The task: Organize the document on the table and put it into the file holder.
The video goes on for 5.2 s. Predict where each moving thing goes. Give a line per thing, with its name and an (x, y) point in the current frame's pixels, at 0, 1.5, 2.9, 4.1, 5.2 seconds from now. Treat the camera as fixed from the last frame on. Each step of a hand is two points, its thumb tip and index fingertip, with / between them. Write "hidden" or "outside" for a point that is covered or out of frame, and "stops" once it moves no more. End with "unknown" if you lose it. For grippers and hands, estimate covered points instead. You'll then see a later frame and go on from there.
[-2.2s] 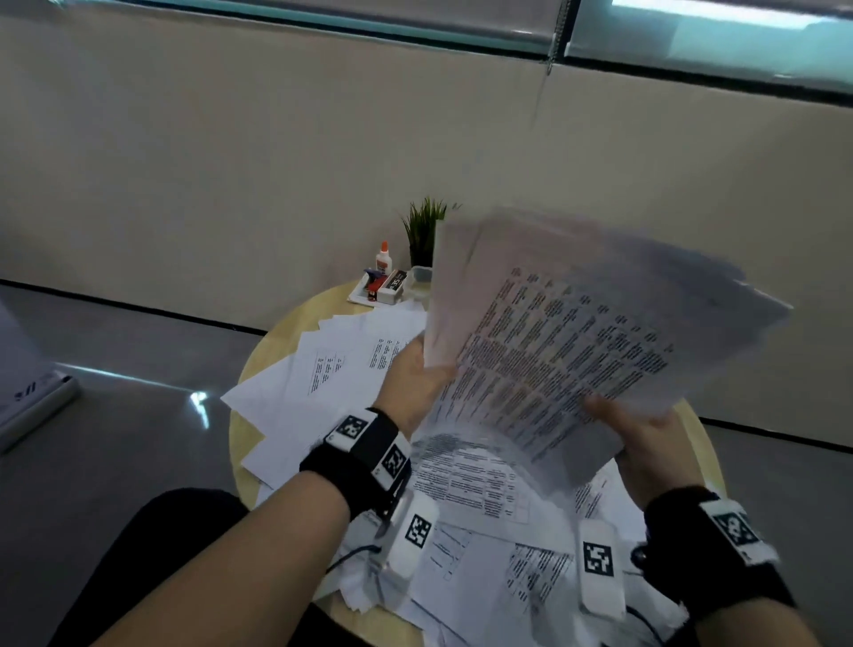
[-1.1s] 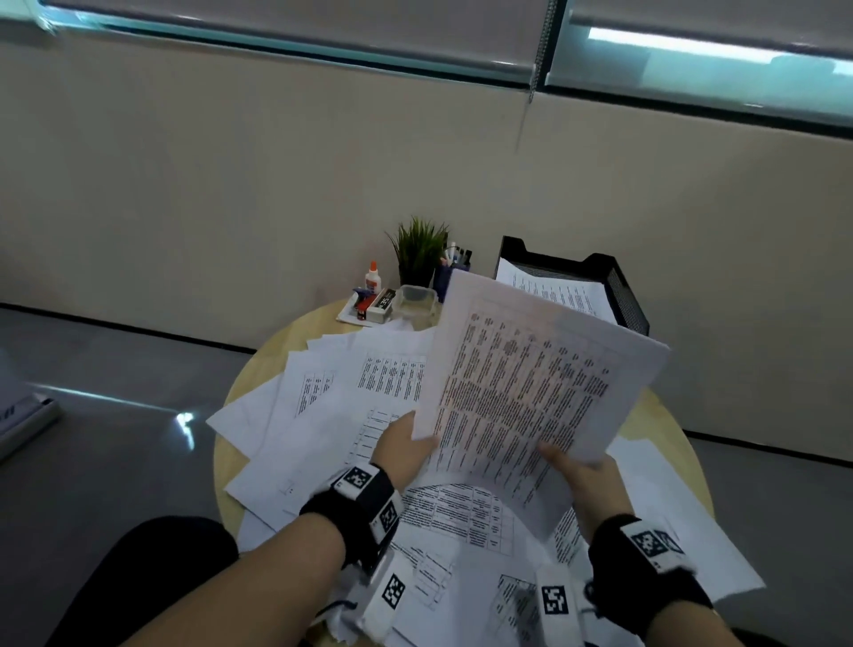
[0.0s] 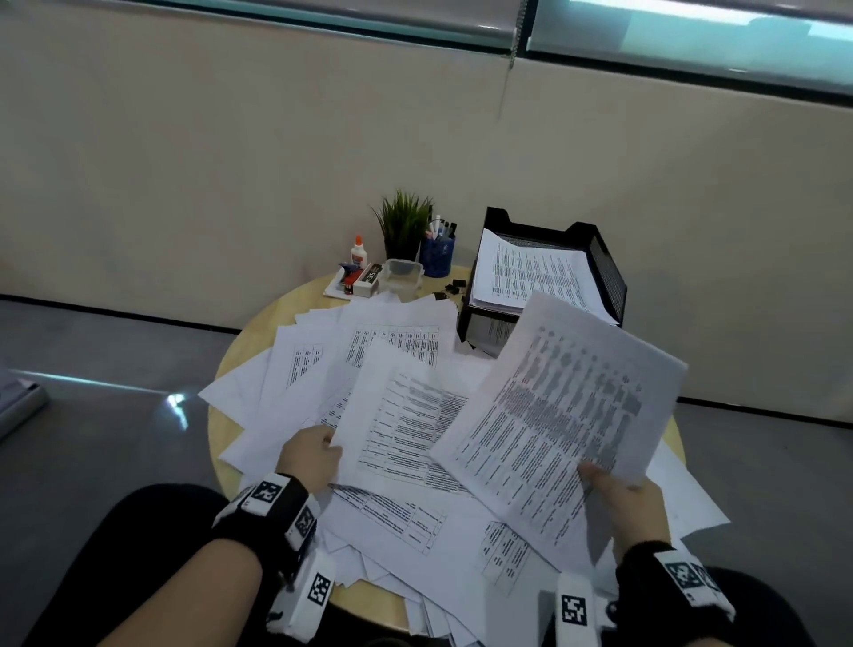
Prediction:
stack of printed papers: (560, 424) (568, 419) (495, 460) (464, 460) (376, 463)
few printed sheets: (400, 460) (397, 476) (383, 443) (382, 461) hidden
left hand: (331, 448)/(335, 454) (301, 420)/(288, 404) (352, 409)/(312, 401) (356, 431)/(347, 437) (309, 437)/(296, 419)
right hand: (580, 465)/(590, 469) (590, 453)/(597, 461) (568, 280)/(574, 273) (488, 449)/(537, 426) (549, 483)/(583, 473)

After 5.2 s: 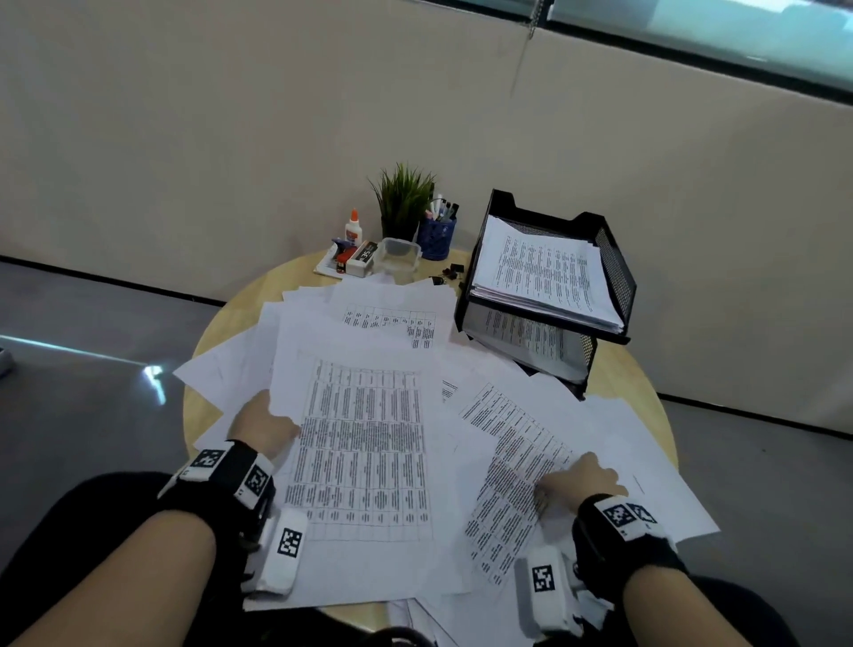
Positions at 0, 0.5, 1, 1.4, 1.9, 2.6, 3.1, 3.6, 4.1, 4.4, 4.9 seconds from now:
stack of printed papers: (363, 454) (360, 454) (356, 451) (357, 451) (367, 451) (353, 475) (351, 490) (427, 480) (400, 490) (373, 484) (375, 484)
loose sheets with printed tables: (513, 474) (513, 482) (514, 477) (522, 464) (618, 406) (486, 435) (505, 454) (467, 478) hidden hidden hidden
loose sheets with printed text: hidden hidden hidden hidden hidden hidden hidden hidden (535, 427) (489, 437) (496, 439)
left hand: (292, 425)/(279, 404) (275, 430)/(263, 418) (276, 431)/(254, 417) (282, 431)/(265, 417) (301, 424)/(285, 422) (360, 429)/(345, 444) (319, 410)/(310, 419) (341, 417)/(330, 419) (363, 456)/(350, 420) (310, 443)/(287, 421) (321, 437)/(315, 428)
right hand: (541, 483)/(576, 473) (562, 494)/(581, 501) (560, 467)/(605, 467) (577, 462)/(575, 453) (713, 390)/(710, 389) (556, 441)/(564, 415) (585, 445)/(576, 447) (515, 410)/(524, 417) (459, 459)/(469, 465) (508, 448)/(520, 429) (496, 452)/(522, 409)

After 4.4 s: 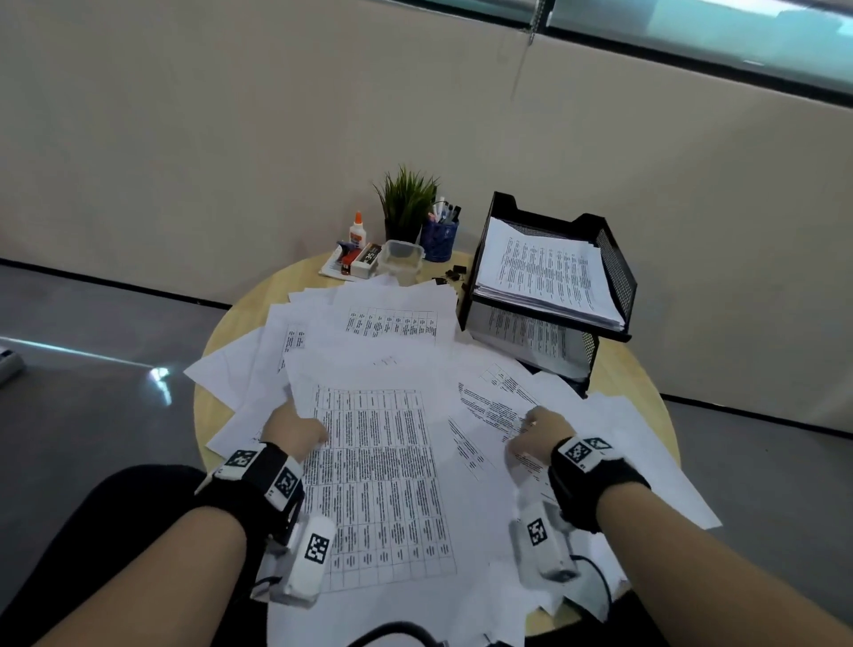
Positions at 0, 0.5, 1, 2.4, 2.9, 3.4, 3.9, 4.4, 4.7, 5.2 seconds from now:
stack of printed papers: (380, 480) (381, 480) (389, 473) (450, 445) (444, 447) (445, 453) (472, 467) (494, 462) (482, 450) (474, 442)
loose sheets with printed text: (493, 434) (501, 435) (550, 443) hidden hidden hidden hidden hidden hidden hidden
loose sheets with printed text: hidden hidden hidden (290, 416) (290, 416) (290, 416) (343, 435) (346, 436) (347, 436) (347, 420)
left hand: (317, 440)/(295, 419) (328, 435)/(322, 425) (332, 429)/(316, 420) (391, 415)/(386, 387) (388, 410)/(384, 379) (386, 416)/(391, 397) (328, 412)/(318, 383) (304, 389)/(307, 349) (338, 379)/(342, 345) (301, 363)/(311, 359)
right hand: (512, 445)/(524, 426) (500, 449)/(525, 406) (564, 373)/(561, 388) (500, 429)/(528, 424) (488, 412)/(498, 406) (481, 435)/(483, 421) (508, 446)/(517, 437) (534, 446)/(540, 438) (521, 429)/(521, 423) (503, 421)/(510, 420)

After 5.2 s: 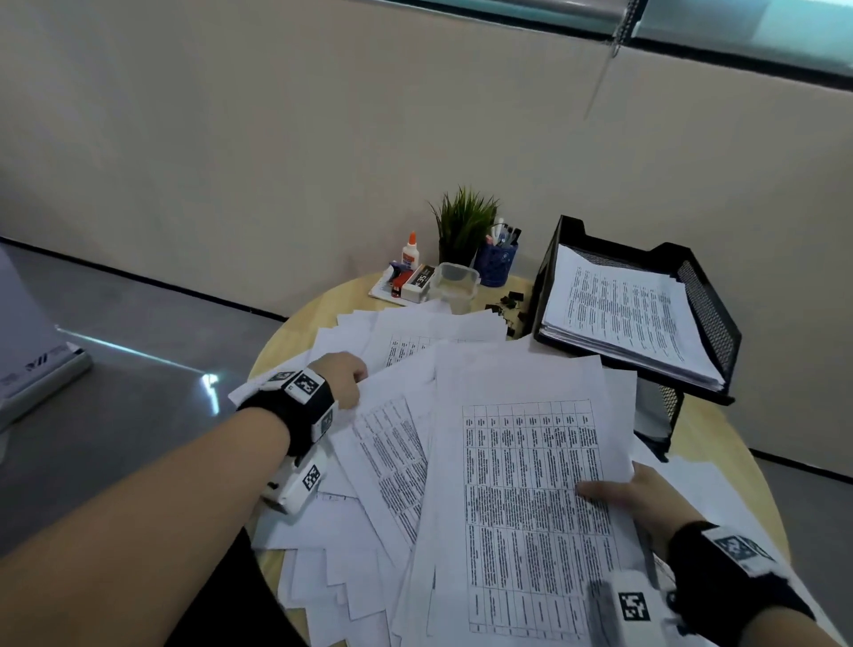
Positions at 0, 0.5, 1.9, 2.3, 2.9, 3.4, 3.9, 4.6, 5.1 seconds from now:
stack of printed papers: (533, 510) (521, 506) (451, 526) (460, 489) (574, 281) (546, 324) (554, 355) (570, 388) (560, 370)
loose sheets with printed text: (389, 464) (392, 446) hidden hidden hidden hidden hidden hidden hidden
left hand: (345, 397)/(356, 393) (366, 396)/(334, 389) (406, 472)/(375, 470) (405, 442)/(393, 402) (502, 272)/(459, 251) (476, 284)/(447, 283) (485, 272)/(461, 265) (493, 290)/(482, 264) (480, 314)/(479, 303)
right hand: (571, 492)/(576, 486) (565, 495)/(569, 487) (512, 494)/(529, 479) (543, 487)/(532, 457) (643, 341)/(654, 318) (610, 342)/(621, 315) (615, 333)/(630, 316) (754, 252)/(743, 258) (613, 371)/(613, 350)

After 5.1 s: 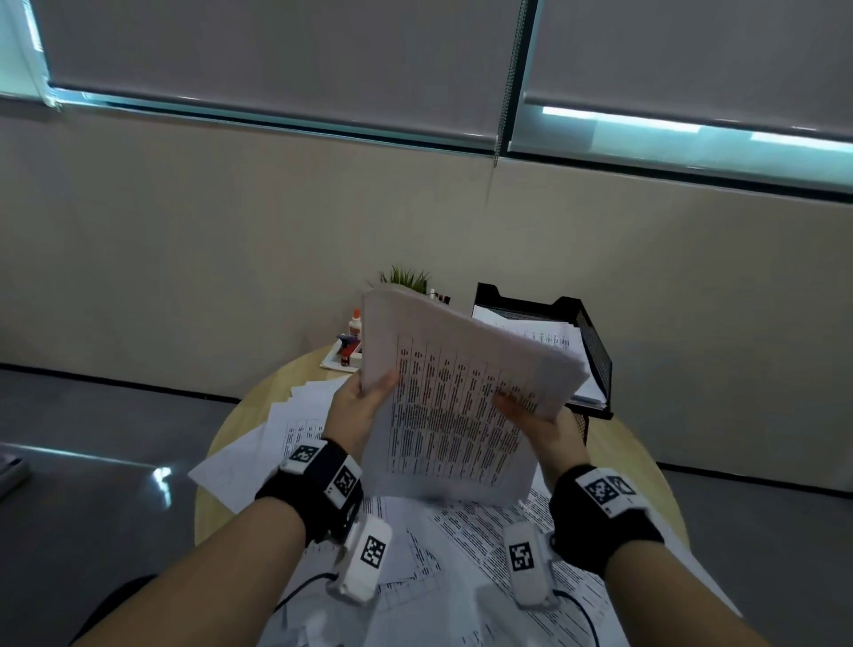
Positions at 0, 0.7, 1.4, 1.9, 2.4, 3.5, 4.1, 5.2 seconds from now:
stack of printed papers: (460, 403) (460, 406) (466, 423) (469, 420) (465, 417) (467, 416) (464, 410) (466, 418)
left hand: (397, 368)/(397, 360) (396, 369)/(390, 359) (395, 395)/(396, 381) (394, 385)/(402, 374) (387, 382)/(399, 380) (403, 405)/(402, 390) (411, 406)/(392, 394) (407, 404)/(395, 389)
right hand: (488, 396)/(497, 383) (494, 395)/(501, 376) (570, 317)/(577, 351) (569, 323)/(585, 309) (542, 338)/(549, 323) (495, 415)/(498, 414) (489, 420)/(494, 405) (496, 411)/(504, 394)

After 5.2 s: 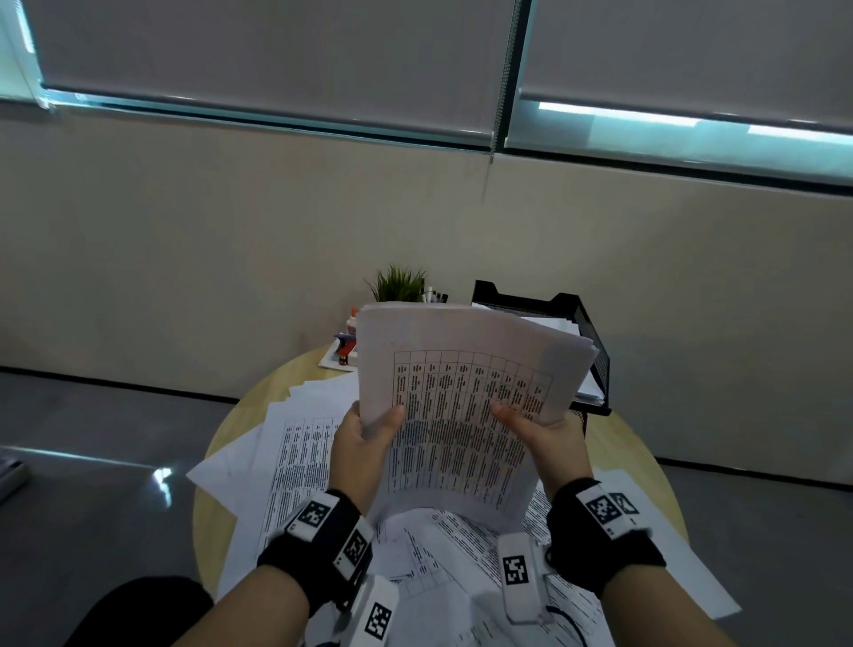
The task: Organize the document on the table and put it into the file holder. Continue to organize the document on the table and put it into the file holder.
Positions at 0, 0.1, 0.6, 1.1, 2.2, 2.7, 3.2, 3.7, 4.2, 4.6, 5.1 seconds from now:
stack of printed papers: (462, 416) (463, 415) (468, 409) (469, 412) (466, 413) (443, 472) (475, 535) (513, 463) (523, 422) stops
left hand: (404, 403)/(391, 387) (404, 393)/(390, 377) (399, 283)/(394, 317) (408, 279)/(388, 308) (406, 412)/(398, 395) (389, 466)/(381, 459) (390, 600)/(419, 562) (427, 504)/(448, 472) (469, 429)/(471, 416) (471, 419)/(468, 411) (466, 453)/(462, 444)
right hand: (493, 409)/(501, 391) (492, 412)/(500, 395) (487, 404)/(498, 383) (560, 322)/(538, 339) (486, 429)/(500, 407) (487, 495)/(489, 462) (530, 558)/(534, 545) (555, 494)/(563, 484) (576, 462)/(572, 446) (568, 438)/(579, 434) (554, 487)/(556, 481)

